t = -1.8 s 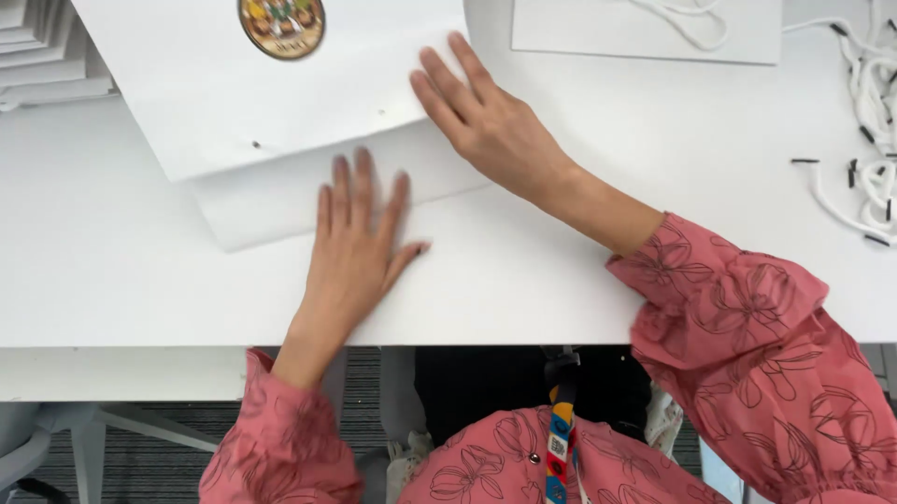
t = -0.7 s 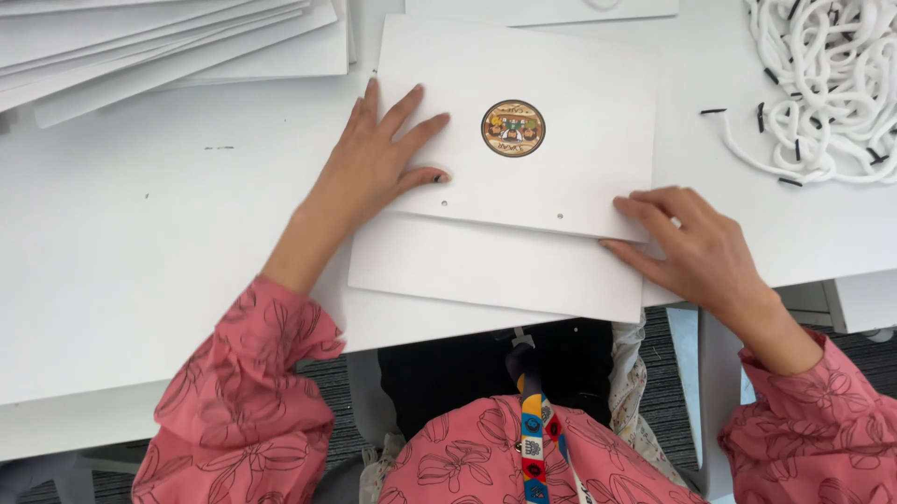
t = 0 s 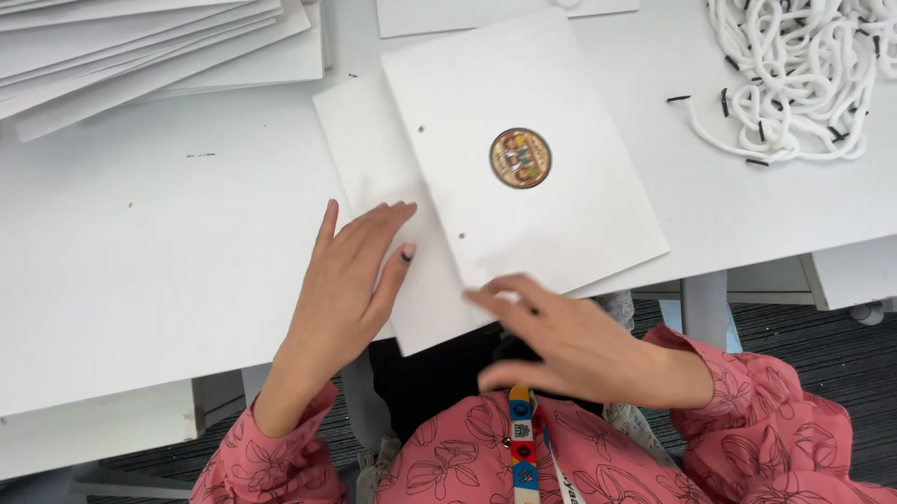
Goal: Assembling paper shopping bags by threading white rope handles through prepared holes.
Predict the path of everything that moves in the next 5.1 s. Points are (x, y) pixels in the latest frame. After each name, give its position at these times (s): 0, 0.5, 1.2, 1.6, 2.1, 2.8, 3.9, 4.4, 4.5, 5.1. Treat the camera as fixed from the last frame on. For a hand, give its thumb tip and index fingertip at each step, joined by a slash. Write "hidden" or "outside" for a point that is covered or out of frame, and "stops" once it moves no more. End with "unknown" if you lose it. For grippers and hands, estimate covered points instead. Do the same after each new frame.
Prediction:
white paper bag with round logo: (493, 179) (506, 146) (532, 143) (528, 228) stops
large stack of flat white paper bags: (147, 49) (147, 49) (147, 49) (147, 49) (137, 102) (36, 76) (117, 213) (149, 255) (134, 253) (142, 249)
left hand: (416, 260)/(418, 210) (509, 208)/(470, 114) (463, 235)/(458, 172) (88, 99)/(124, 111) (10, 108)/(56, 95) (28, 171)/(49, 157) (20, 403)/(26, 362) (241, 475)/(186, 462) (243, 466)/(193, 442) (108, 415)/(81, 406)
right hand: (493, 340)/(504, 264) (539, 333)/(557, 222) (681, 167)/(688, 126) (458, 91)/(445, 50) unknown

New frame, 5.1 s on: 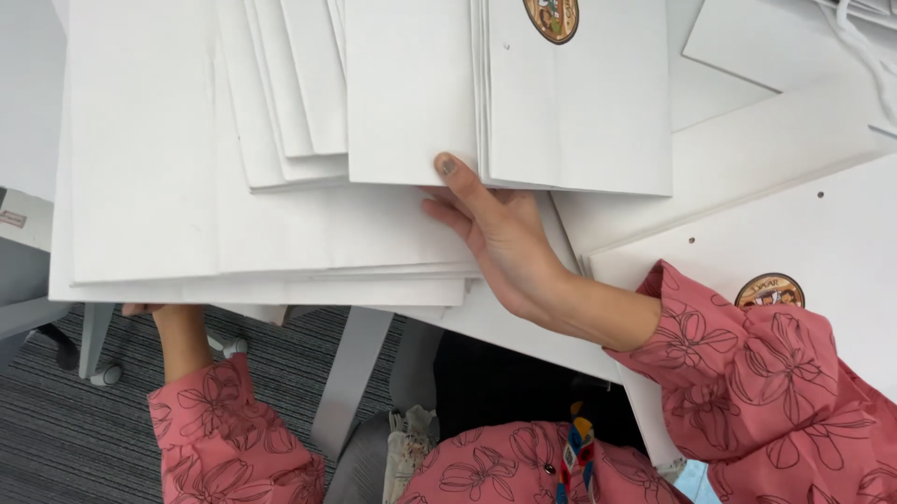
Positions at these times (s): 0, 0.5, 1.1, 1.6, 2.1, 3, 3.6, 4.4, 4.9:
white paper bag with round logo: (750, 266) (750, 266) (750, 266) (750, 266) (736, 302) (749, 260) (756, 238) (729, 244) (725, 267)
large stack of flat white paper bags: (343, 126) (344, 145) (363, 129) (286, 126) (420, 120) (370, 74) outside stops
white rope handle with black tips: hidden hidden hidden hidden hidden hidden hidden outside (883, 278)
left hand: (185, 245)/(162, 224) (228, 288)/(170, 276) (219, 282)/(168, 247) (163, 268)/(122, 240) (636, 388)/(647, 302) (530, 173)/(588, 141) (673, 198)/(722, 124) (704, 208)/(750, 141) (712, 220)/(746, 185)
right hand: (453, 157)/(444, 150) (579, 399)/(570, 352) (643, 149)/(664, 100) (448, 186)/(484, 87) (759, 316)/(816, 252) unknown

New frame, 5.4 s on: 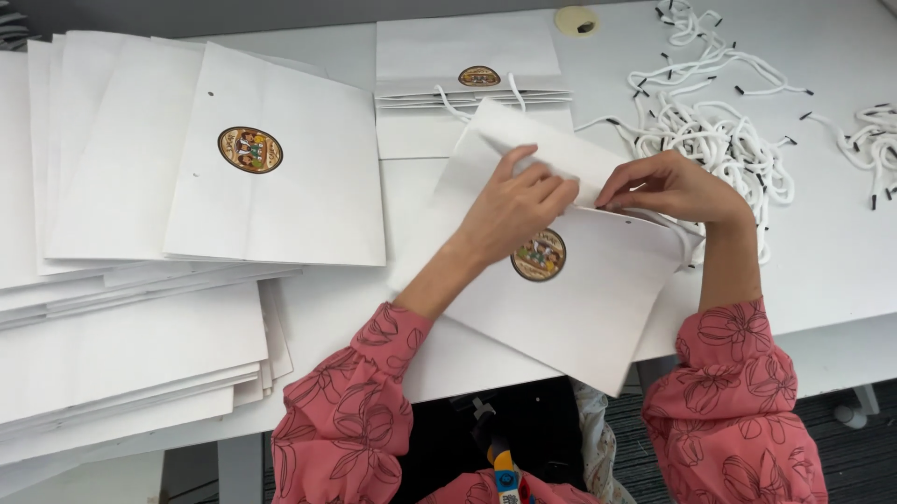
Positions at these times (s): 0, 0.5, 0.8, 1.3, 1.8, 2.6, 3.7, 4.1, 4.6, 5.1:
white paper bag with round logo: (547, 249) (470, 215) (470, 216) (457, 211) (458, 208) (460, 211) stops
white rope handle with black tips: (677, 241) (613, 277) (589, 283) (556, 295) (562, 296) (536, 291) (552, 289) (555, 294) (560, 295) (570, 298)
left hand: (556, 200)/(562, 188) (537, 208)/(525, 154) (539, 234)/(520, 209) (500, 250)/(493, 189) (502, 251)/(497, 185) (517, 253)/(508, 202) (506, 250)/(508, 212) (502, 250)/(503, 209) (501, 247)/(500, 208) (516, 262)/(512, 216)
right hand: (615, 205)/(603, 202) (550, 216)/(541, 206) (547, 226)/(533, 216) (514, 237)/(509, 233) (517, 238)/(508, 234) (503, 230)/(485, 224) (542, 221)/(530, 208) (560, 230)/(539, 225) (564, 238)/(542, 227) (580, 238)/(555, 220)

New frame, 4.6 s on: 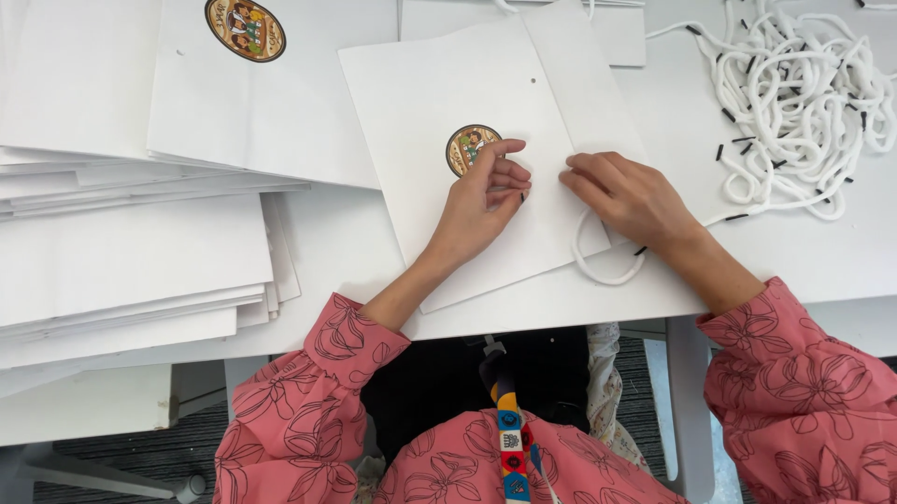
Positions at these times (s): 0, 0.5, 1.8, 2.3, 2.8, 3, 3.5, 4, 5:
white paper bag with round logo: (491, 151) (491, 151) (491, 151) (491, 151) (491, 151) (491, 151) (488, 172) (499, 164) (467, 183)
white rope handle with black tips: (577, 253) (587, 257) (593, 268) (592, 271) (593, 272) (592, 272) (589, 282) (607, 289) (629, 189)
left hand: (518, 195)/(522, 148) (533, 213)/(535, 159) (566, 262)/(539, 171) (563, 261)/(546, 177) (562, 260)/(548, 185) (562, 259)/(550, 186) (553, 261)/(556, 195) (576, 276)/(583, 189) (458, 305)/(484, 284)
right hand: (590, 190)/(568, 174) (609, 191)/(584, 168) (572, 182)/(559, 173) (586, 195)/(558, 186) (592, 204)/(581, 185) (593, 205)/(581, 187) (597, 215)/(577, 202) (617, 231)/(605, 207) (638, 189)/(621, 173)

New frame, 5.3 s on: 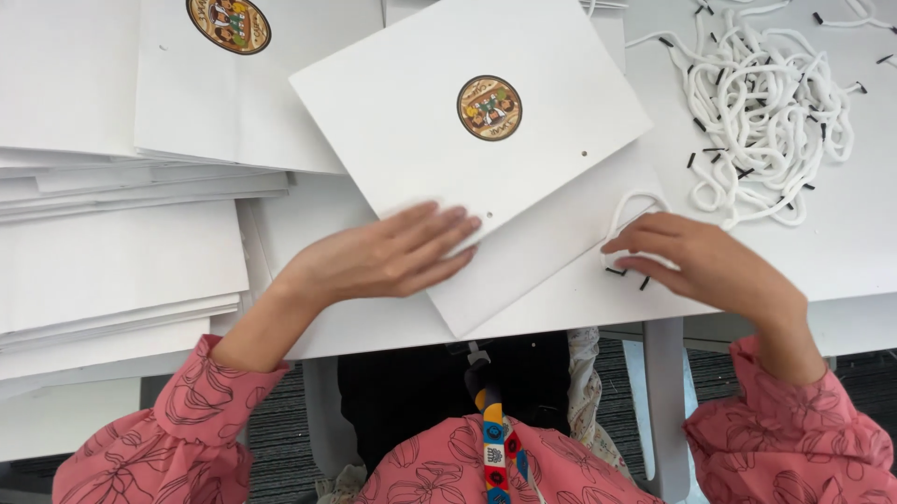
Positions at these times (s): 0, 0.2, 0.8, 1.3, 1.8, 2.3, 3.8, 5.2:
white paper bag with round logo: (488, 140) (490, 138) (542, 137) (538, 128) (539, 131) (547, 152) (532, 110) (523, 109)
white rope handle with black tips: (634, 195) (643, 187) (581, 231) (593, 214) (588, 211) (588, 222) (591, 178) (569, 99)
left hand: (430, 257)/(470, 240) (418, 265)/(454, 231) (488, 210)/(491, 173) (472, 204)/(490, 185) (475, 203)/(494, 186) (492, 193)/(488, 180) (456, 177)/(444, 159) (547, 144)/(556, 128)
right hand: (625, 254)/(607, 237) (617, 271)/(601, 252) (545, 169)/(535, 159) (568, 127)/(569, 123) (537, 163)/(526, 160) (533, 203)/(518, 177) (676, 217)/(668, 194) (602, 122)/(597, 104)

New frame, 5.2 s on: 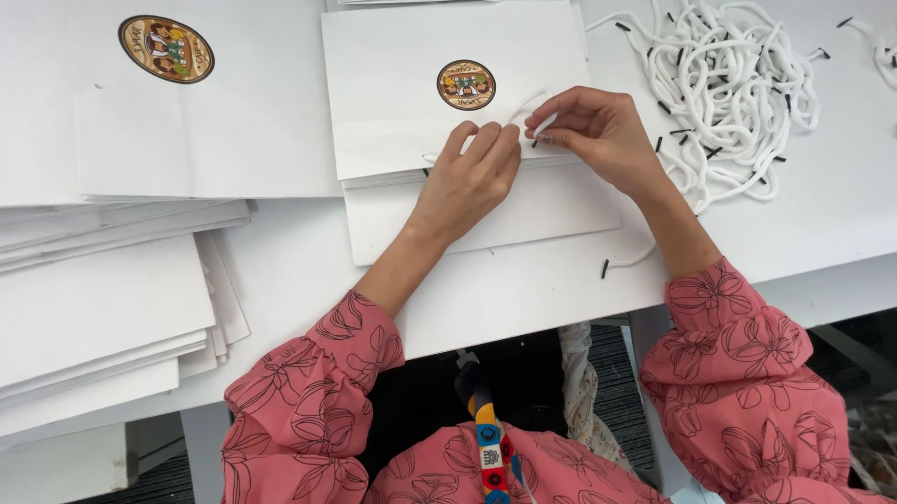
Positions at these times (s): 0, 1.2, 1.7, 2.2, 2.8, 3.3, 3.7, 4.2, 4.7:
white paper bag with round logo: (469, 129) (457, 124) (460, 125) (459, 122) (459, 125) (457, 126) (462, 128) (456, 138) (437, 140)
white rope handle with black tips: (512, 116) (503, 106) (507, 106) (510, 103) (509, 97) (504, 92) (489, 102) (467, 112) (467, 112)
left hand: (496, 160)/(502, 144) (492, 147)/(500, 139) (494, 147)/(503, 131) (496, 144)/(508, 126) (490, 141)/(507, 123) (489, 143)/(506, 125) (493, 145)/(512, 126) (477, 165)/(520, 155) (466, 172)/(492, 147)
right hand: (545, 135)/(538, 119) (542, 135)/(531, 130) (521, 152)/(533, 135) (524, 146)/(534, 132) (531, 148)/(532, 138) (533, 147)/(533, 129) (528, 151)/(531, 139) (551, 189)/(563, 126) (614, 263)/(601, 242)

